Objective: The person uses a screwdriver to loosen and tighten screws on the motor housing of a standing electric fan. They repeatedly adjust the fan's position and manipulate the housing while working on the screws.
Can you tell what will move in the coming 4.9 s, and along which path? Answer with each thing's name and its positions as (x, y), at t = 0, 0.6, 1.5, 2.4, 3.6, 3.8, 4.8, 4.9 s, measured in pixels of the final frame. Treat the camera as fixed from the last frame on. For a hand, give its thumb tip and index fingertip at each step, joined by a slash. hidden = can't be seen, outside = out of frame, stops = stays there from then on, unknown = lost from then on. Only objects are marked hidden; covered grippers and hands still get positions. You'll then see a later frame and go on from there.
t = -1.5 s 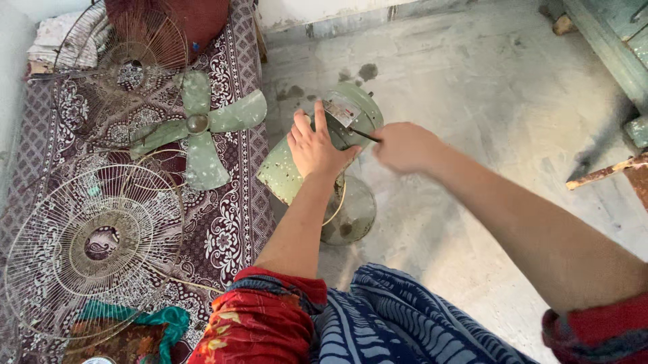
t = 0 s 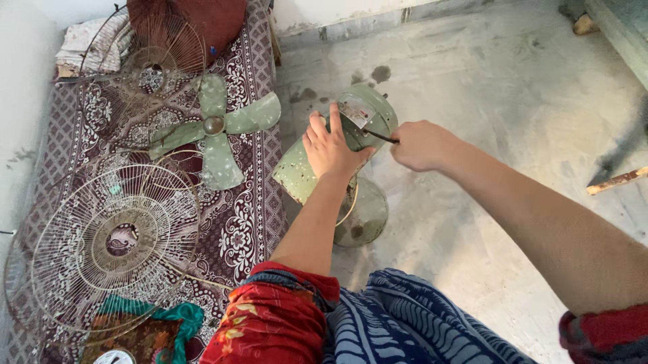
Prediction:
green-handled screwdriver: (391, 141) (371, 134) (393, 151) (390, 143) (384, 138) (398, 144) (393, 158) (392, 159)
right hand: (400, 153)/(400, 151) (389, 151)/(387, 150) (391, 159)/(387, 143) (395, 150)/(383, 140) (404, 154)/(391, 146) (392, 141)/(378, 133) (392, 153)/(383, 153) (394, 153)/(384, 155)

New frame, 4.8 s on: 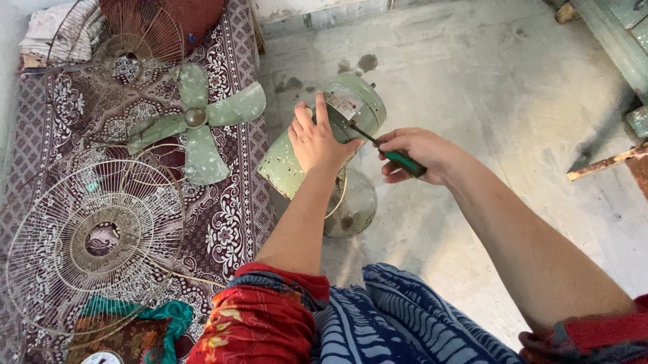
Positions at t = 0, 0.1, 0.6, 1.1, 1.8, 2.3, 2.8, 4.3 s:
green-handled screwdriver: (387, 151) (386, 151) (387, 147) (373, 131) (372, 126) (362, 125) (370, 125) (369, 125)
right hand: (386, 145)/(377, 146) (388, 145)/(378, 147) (393, 140)/(377, 135) (381, 134)/(370, 129) (391, 131)/(389, 134) (394, 131)/(389, 132) (385, 129)/(396, 124) (395, 130)/(391, 128)

